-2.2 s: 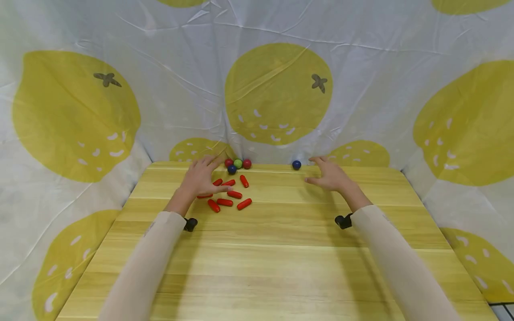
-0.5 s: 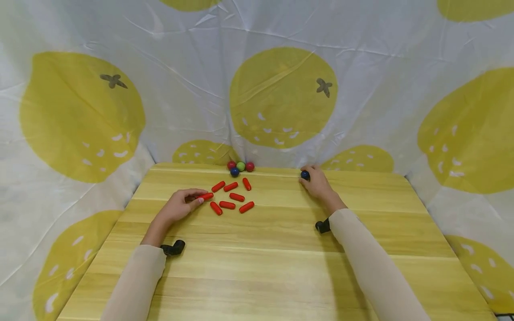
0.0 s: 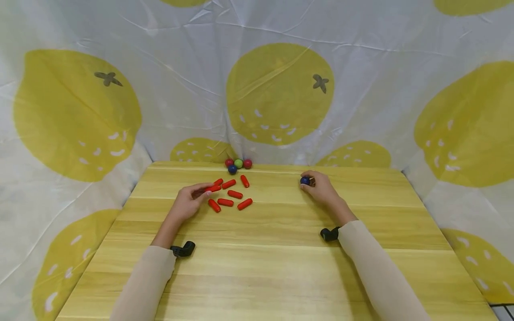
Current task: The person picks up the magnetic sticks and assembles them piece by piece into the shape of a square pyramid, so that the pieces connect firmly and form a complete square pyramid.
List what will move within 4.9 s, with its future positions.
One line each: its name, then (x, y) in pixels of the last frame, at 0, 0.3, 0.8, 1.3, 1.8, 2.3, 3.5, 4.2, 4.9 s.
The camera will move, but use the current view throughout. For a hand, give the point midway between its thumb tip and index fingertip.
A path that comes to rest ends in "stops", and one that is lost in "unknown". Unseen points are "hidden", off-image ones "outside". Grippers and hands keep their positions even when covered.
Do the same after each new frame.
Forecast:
blue magnetic ball: (305, 180) (305, 186) (297, 192) (290, 196) (289, 199) stops
blue magnetic ball: (232, 169) (232, 169) (232, 169) (232, 169) (232, 169) (232, 169) (233, 170) (230, 167) (264, 199)
red magnetic stick: (214, 188) (230, 189) (254, 192) (272, 197) (276, 200) stops
left hand: (208, 190) (223, 190) (247, 194) (265, 199) (269, 201) (267, 197) (231, 171) (228, 168) (260, 201)
right hand: (296, 181) (297, 187) (290, 193) (284, 196) (279, 200) stops

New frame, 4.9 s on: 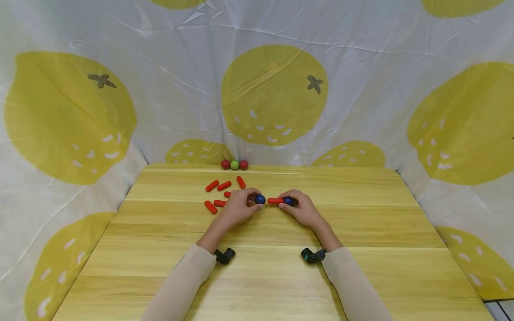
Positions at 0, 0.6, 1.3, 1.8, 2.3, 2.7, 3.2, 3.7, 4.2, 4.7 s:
blue magnetic ball: (288, 202) (290, 203) (293, 215) (296, 225) (294, 227) (290, 227) (284, 230) stops
blue magnetic ball: (260, 200) (264, 203) (277, 200) (285, 202) (287, 202) (286, 201) (283, 203) stops
red magnetic stick: (275, 201) (277, 204) (284, 206) (291, 215) (290, 216) (288, 214) (284, 216) stops
red magnetic stick: (241, 182) (241, 182) (241, 182) (241, 182) (246, 183) (256, 192) (266, 203) (269, 204) stops
left hand: (257, 201) (261, 204) (241, 190) (241, 183) (241, 184) (252, 193) (262, 205) (266, 206) (266, 206) (249, 185)

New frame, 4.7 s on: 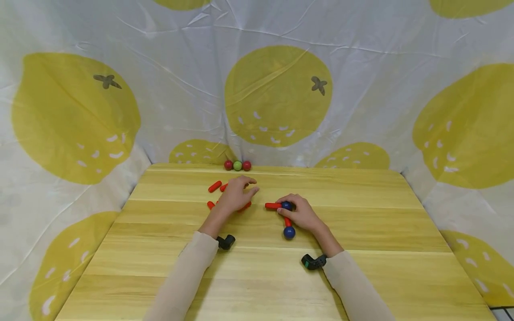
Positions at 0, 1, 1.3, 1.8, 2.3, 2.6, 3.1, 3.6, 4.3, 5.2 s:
blue magnetic ball: (289, 233) (289, 232) (289, 232) (290, 232) (290, 232) (292, 232) (291, 233) (285, 237) (279, 241) (277, 242)
blue magnetic ball: (287, 206) (287, 206) (287, 205) (288, 206) (288, 206) (288, 206) (289, 208) (292, 209) hidden (302, 229)
red magnetic ball: (228, 165) (224, 167) (226, 170) (247, 191) (259, 205) (261, 206) (262, 206) (266, 205) (278, 205) (285, 206)
red magnetic stick: (288, 222) (288, 222) (288, 222) (288, 221) (289, 221) (290, 222) (290, 223) (288, 226) (289, 231) (290, 234)
red magnetic stick: (273, 206) (273, 206) (273, 205) (274, 206) (274, 205) (274, 206) (275, 207) (278, 208) (286, 212) (294, 219)
red magnetic stick: (210, 205) (210, 205) (210, 205) (210, 205) (210, 205) (210, 205) (210, 205) (211, 207) (211, 209) (249, 213)
left hand: (252, 186) (222, 169) (224, 169) (244, 191) (257, 206) (259, 207) (259, 207) (231, 199) (206, 211) (244, 215)

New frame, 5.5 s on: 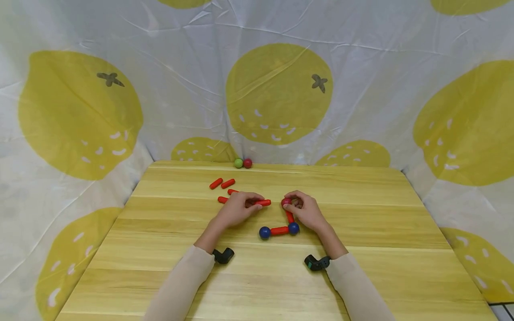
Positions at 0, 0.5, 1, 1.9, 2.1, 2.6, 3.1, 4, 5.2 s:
green magnetic ball: (239, 163) (239, 163) (239, 163) (239, 163) (238, 163) (235, 168) (243, 180) (262, 204) (263, 203)
red magnetic stick: (263, 202) (273, 204) (272, 204) (273, 202) stops
left hand: (258, 205) (266, 204) (267, 205) (236, 166) (235, 164) (233, 167) (241, 180) (260, 206) (247, 205)

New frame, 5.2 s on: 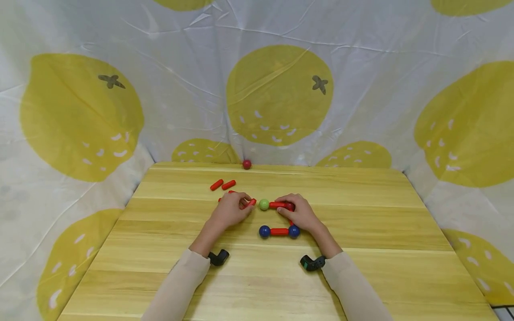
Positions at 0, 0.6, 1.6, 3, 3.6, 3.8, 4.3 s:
blue magnetic ball: (294, 231) (294, 231) (289, 229) (290, 222) (290, 222) (290, 221) (293, 213)
red magnetic ball: (290, 206) (288, 205) (287, 205) (286, 200) (287, 199) (286, 198) (280, 193)
red magnetic stick: (279, 232) (279, 232) (275, 229) (276, 223) (275, 222) (276, 222) (280, 218)
red magnetic stick: (292, 222) (290, 221) (288, 212) (289, 210) (288, 210) (289, 209) (286, 204)
red magnetic stick: (277, 205) (276, 204) (274, 203) (274, 199) (275, 198) (274, 198) (269, 197)
red magnetic stick: (250, 204) (260, 215) (261, 215) (262, 209) (262, 206) (262, 206) (261, 211)
red magnetic stick: (221, 201) (221, 201) (221, 201) (234, 205) (261, 211) (263, 212) (267, 214)
left hand: (247, 207) (256, 215) (257, 214) (230, 206) (256, 212) (257, 214) (251, 207)
right hand: (271, 206) (270, 205) (269, 207) (278, 212) (279, 211) stops

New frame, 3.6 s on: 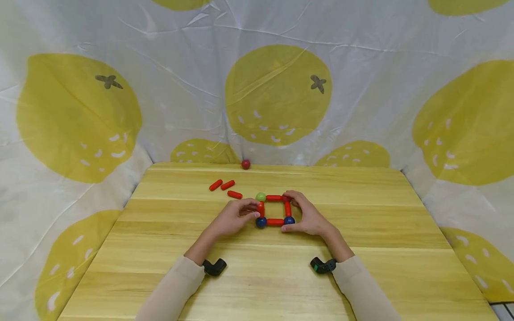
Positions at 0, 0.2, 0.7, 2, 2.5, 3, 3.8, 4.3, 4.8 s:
blue magnetic ball: (261, 222) (261, 222) (266, 223) (286, 217) (286, 217) (286, 217) (288, 215) (287, 206) (284, 194)
blue magnetic ball: (289, 221) (289, 221) (292, 213) (285, 195) (285, 193) (286, 194) (281, 193) (270, 190) (259, 190)
red magnetic ball: (286, 199) (285, 197) (279, 193) (261, 192) (260, 192) (261, 192) (257, 196) (251, 204) (255, 212)
green magnetic ball: (261, 197) (261, 197) (257, 200) (258, 215) (258, 216) (257, 216) (260, 220) (266, 223) (282, 217)
red magnetic stick: (275, 222) (275, 221) (279, 218) (285, 202) (286, 201) (286, 202) (285, 201) (278, 199) (271, 192)
red magnetic stick: (288, 210) (288, 208) (286, 204) (273, 194) (273, 193) (273, 193) (269, 195) (260, 197) (257, 200)
red magnetic stick: (274, 198) (273, 197) (268, 196) (259, 203) (259, 203) (260, 200) (257, 206) (257, 213) (268, 215)
red magnetic stick: (262, 206) (261, 205) (261, 211) (271, 216) (271, 216) (271, 216) (274, 217) (277, 215) (283, 201)
red magnetic stick: (260, 210) (262, 212) (266, 213) (284, 209) (285, 208) (285, 208) (287, 208) (287, 200) (284, 186)
red magnetic stick: (234, 194) (234, 194) (234, 194) (235, 195) (241, 198) (257, 206) (262, 210) (267, 214) (283, 208)
left hand: (255, 212) (256, 213) (250, 207) (231, 196) (238, 200) (252, 208) (249, 202) (248, 205) (254, 214)
right hand: (278, 211) (278, 211) (281, 209) (278, 207) (281, 205) (280, 205) (278, 206) (280, 199) (280, 202)

